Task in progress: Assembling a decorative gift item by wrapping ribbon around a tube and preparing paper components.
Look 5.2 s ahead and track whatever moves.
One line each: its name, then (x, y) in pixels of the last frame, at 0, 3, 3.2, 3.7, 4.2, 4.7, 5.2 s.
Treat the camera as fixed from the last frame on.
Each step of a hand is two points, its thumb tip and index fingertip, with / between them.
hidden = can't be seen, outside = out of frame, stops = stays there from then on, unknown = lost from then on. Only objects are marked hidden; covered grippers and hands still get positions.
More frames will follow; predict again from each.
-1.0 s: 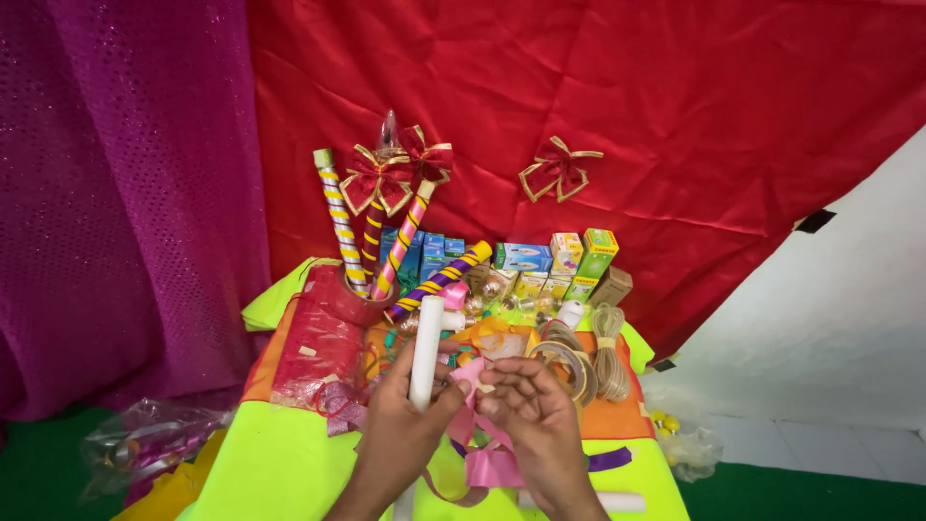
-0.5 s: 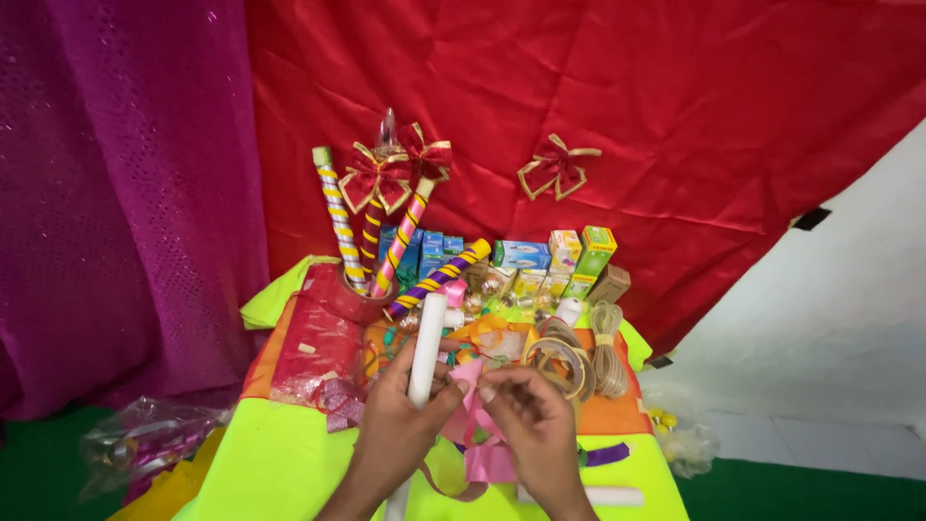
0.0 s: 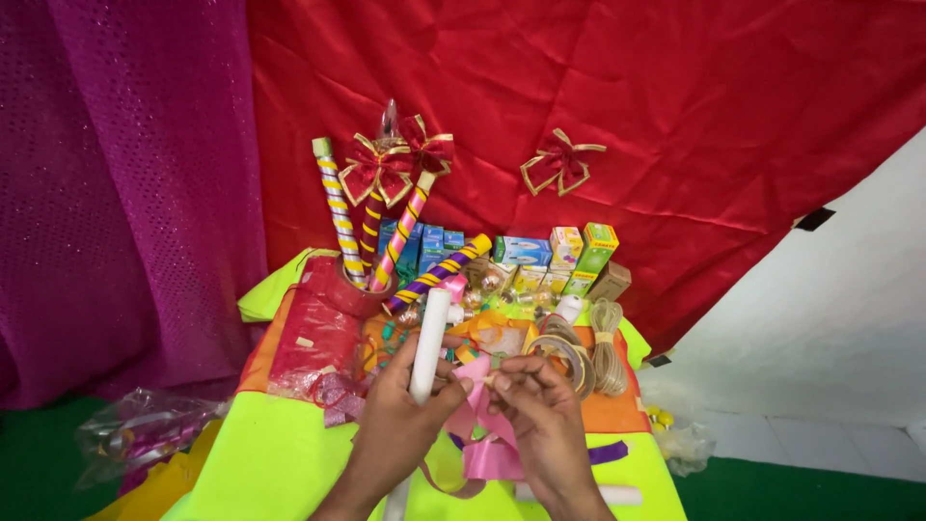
white tube: (420, 399) (383, 380) (395, 387) (412, 404) (409, 417) (423, 424) (431, 434)
wide pink ribbon: (479, 426) (495, 416) (478, 423) (498, 432) (492, 447) (489, 442) (484, 439)
left hand: (468, 382)/(462, 346) (429, 348)/(417, 337) (448, 366)/(439, 329) (474, 398)/(465, 349) (426, 358)/(456, 345) (442, 377)/(460, 346) (459, 397)/(476, 360)
right hand: (498, 385)/(502, 367) outside (470, 421)/(477, 409) (507, 397)/(517, 403) (489, 403)/(509, 398) (499, 385)/(489, 377) (480, 385)/(497, 365)

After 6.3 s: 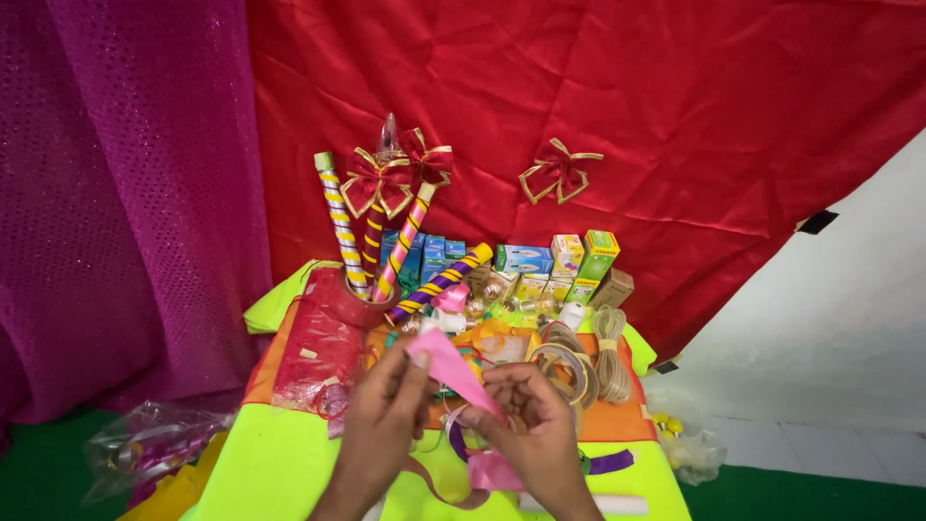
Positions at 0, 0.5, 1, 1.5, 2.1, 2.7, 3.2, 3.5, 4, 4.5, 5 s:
white tube: (402, 408) (344, 400) (346, 403) (419, 429) (440, 424) (443, 424) (445, 427) (444, 428) (446, 431) (452, 437) (454, 437)
wide pink ribbon: (470, 394) (470, 363) (407, 446) (465, 406) (480, 444) (478, 444) (478, 446) (478, 448) (479, 450) (482, 453) (486, 455)
left hand: (425, 359)/(445, 351) (294, 322)/(319, 331) (323, 319)/(343, 339) (445, 384)/(460, 360) (474, 401)/(477, 388) (470, 397)/(473, 384) (473, 400)/(474, 392) (477, 398)/(478, 397) (478, 398)/(478, 410) (474, 397)/(475, 408) (473, 392)/(469, 418)
right hand: (465, 415)/(482, 385) (538, 391)/(557, 380) (475, 470)/(486, 445) (494, 410)/(491, 393) (496, 397)/(499, 409) (495, 398)/(493, 404) (496, 394)/(497, 403) (495, 394)/(496, 403) (495, 396)/(496, 406) (491, 397)/(496, 409) (487, 398)/(495, 412)

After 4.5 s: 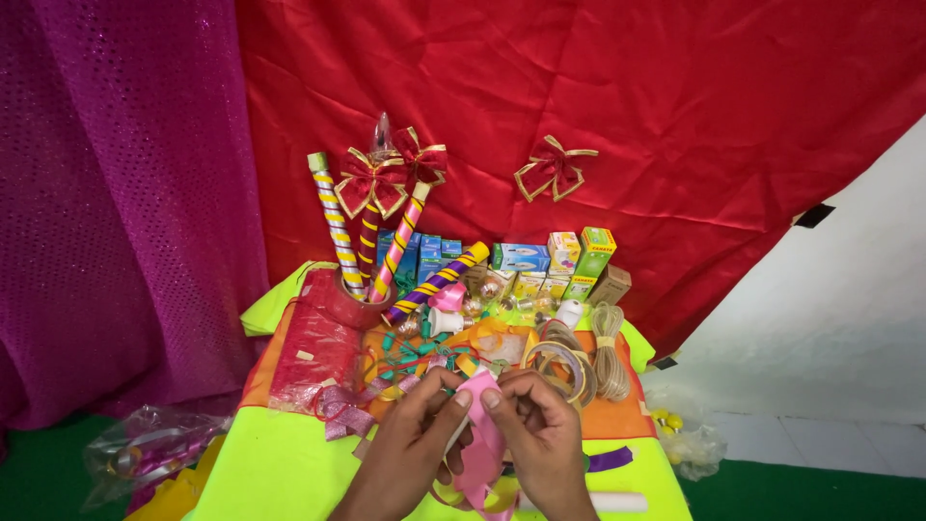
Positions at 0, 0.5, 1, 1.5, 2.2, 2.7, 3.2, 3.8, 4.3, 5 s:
white tube: (449, 437) (451, 437) (356, 424) (439, 432) (457, 403) (492, 384) (509, 378) (520, 376) (498, 383) (457, 435)
yellow sheet with tape tabs: (179, 491) (179, 491) (179, 491) (179, 491) (179, 491) (179, 491) (149, 511) (152, 499) (120, 465) (360, 381)
left hand: (470, 396)/(472, 407) (469, 392)/(465, 417) (387, 352)/(398, 346) (442, 373)/(443, 352) outside outside outside (197, 501)/(194, 492) (109, 481)/(111, 459) (329, 504)/(331, 410)
right hand: (488, 396)/(492, 408) (484, 397)/(491, 411) (495, 375)/(498, 345) (438, 433)/(429, 416) (460, 392)/(437, 380) (494, 386)/(476, 370) (512, 389)/(490, 375) (520, 386)/(498, 378) (501, 397)/(480, 383) (463, 409)/(414, 402)

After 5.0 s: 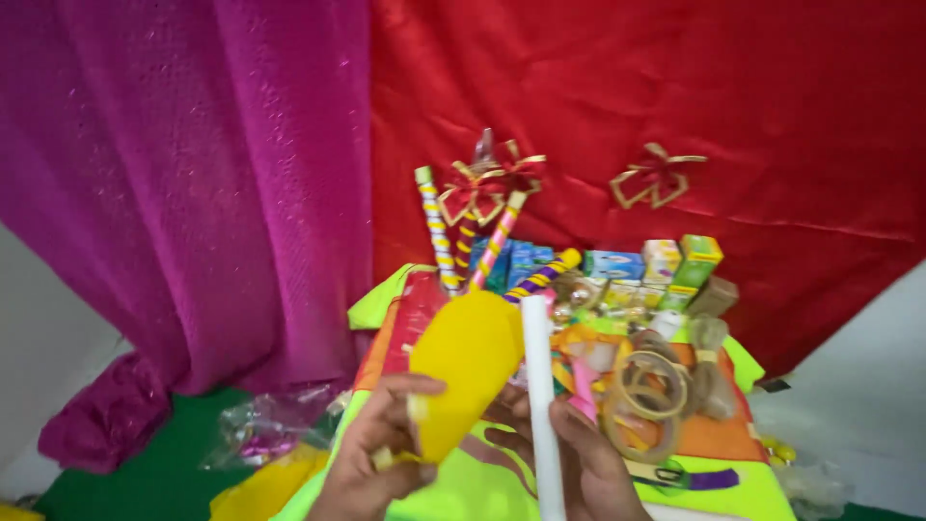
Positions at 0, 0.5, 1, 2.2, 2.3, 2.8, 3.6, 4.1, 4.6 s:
white tube: (546, 427) (621, 408) (583, 416) (575, 409) (572, 406) (569, 405) (664, 391) (619, 392) (562, 419)
yellow sheet with tape tabs: (463, 369) (601, 441) (563, 397) (454, 394) (417, 396) (401, 409) stops
yellow sheet with tape tabs: (260, 495) (260, 495) (260, 495) (260, 495) (260, 495) (260, 495) outside (258, 504) (314, 346)
left hand: (433, 474)/(434, 394) (534, 400)/(546, 356) (539, 397)/(468, 316) (422, 334)/(442, 331) (400, 338)/(418, 338) (364, 366)/(345, 339) outside (219, 495)/(216, 483) (301, 333)/(292, 285)
right hand: (552, 403)/(505, 393) (624, 388)/(592, 374) (572, 388)/(561, 395) (567, 373)/(563, 382) (564, 372)/(561, 377) (566, 375)/(565, 377) (673, 393)/(660, 384) (616, 394)/(606, 387) (565, 407)/(549, 400)

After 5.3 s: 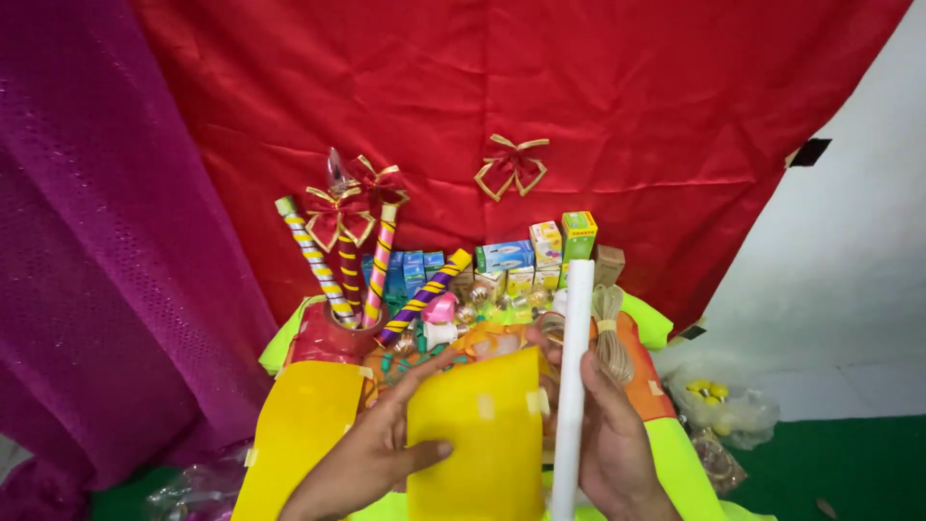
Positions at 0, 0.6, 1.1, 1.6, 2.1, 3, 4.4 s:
white tube: (572, 391) (466, 421) (503, 392) (481, 413) (467, 435) (461, 409) (443, 408)
yellow sheet with tape tabs: (475, 441) (409, 458) (412, 426) (448, 407) (472, 402) (472, 397) (453, 398)
left hand: (455, 437)/(457, 353) (417, 387)/(439, 356) (392, 364)/(432, 358) (430, 386)/(438, 354) (440, 385)/(465, 357) (451, 392)/(459, 354) (440, 385)/(441, 352)
right hand: (584, 353)/(537, 342) (470, 409)/(438, 378) (508, 375)/(488, 367) (475, 383)/(474, 378) (470, 401)/(484, 385) (460, 402)/(463, 375) (469, 397)/(453, 380)

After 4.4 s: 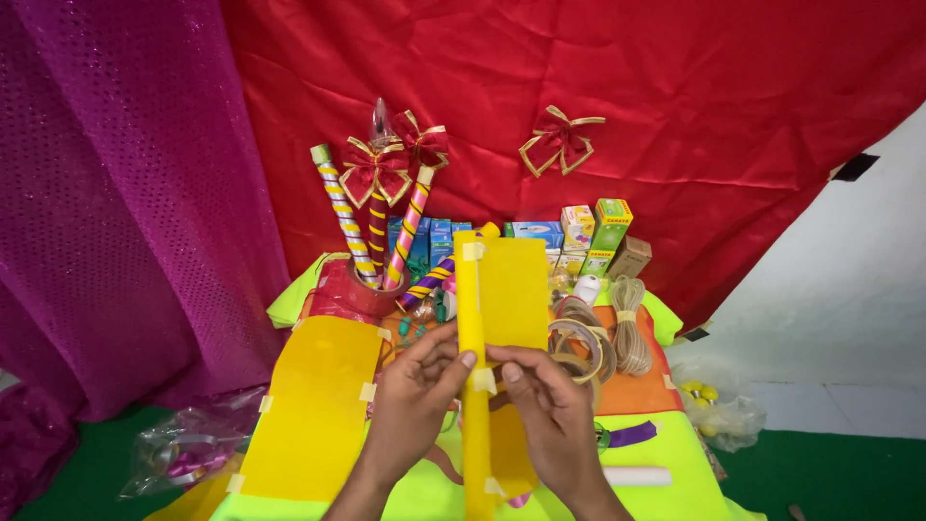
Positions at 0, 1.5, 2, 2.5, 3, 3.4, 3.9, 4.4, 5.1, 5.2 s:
white tube: (475, 379) (470, 376) (475, 376) (478, 373) (476, 373) (451, 359) (409, 342) stops
yellow sheet with tape tabs: (503, 369) (498, 358) (500, 358) (501, 356) (500, 358) (472, 339) (429, 326) stops
left hand: (472, 356)/(473, 324) (476, 366)/(475, 334) (485, 374)/(483, 334) (487, 375)/(485, 340) (484, 368)/(485, 336) (454, 344)/(447, 313) (406, 326)/(396, 289) (409, 325)/(392, 286) (406, 324)/(403, 290) (404, 323)/(400, 289)
right hand: (506, 371)/(488, 352) (481, 391)/(490, 359) (488, 386)/(499, 358) (491, 384)/(501, 357) (489, 383)/(498, 356) (476, 401)/(478, 371) (444, 430)/(442, 408) (438, 436)/(447, 411) (440, 432)/(454, 408) (440, 429)/(454, 407)

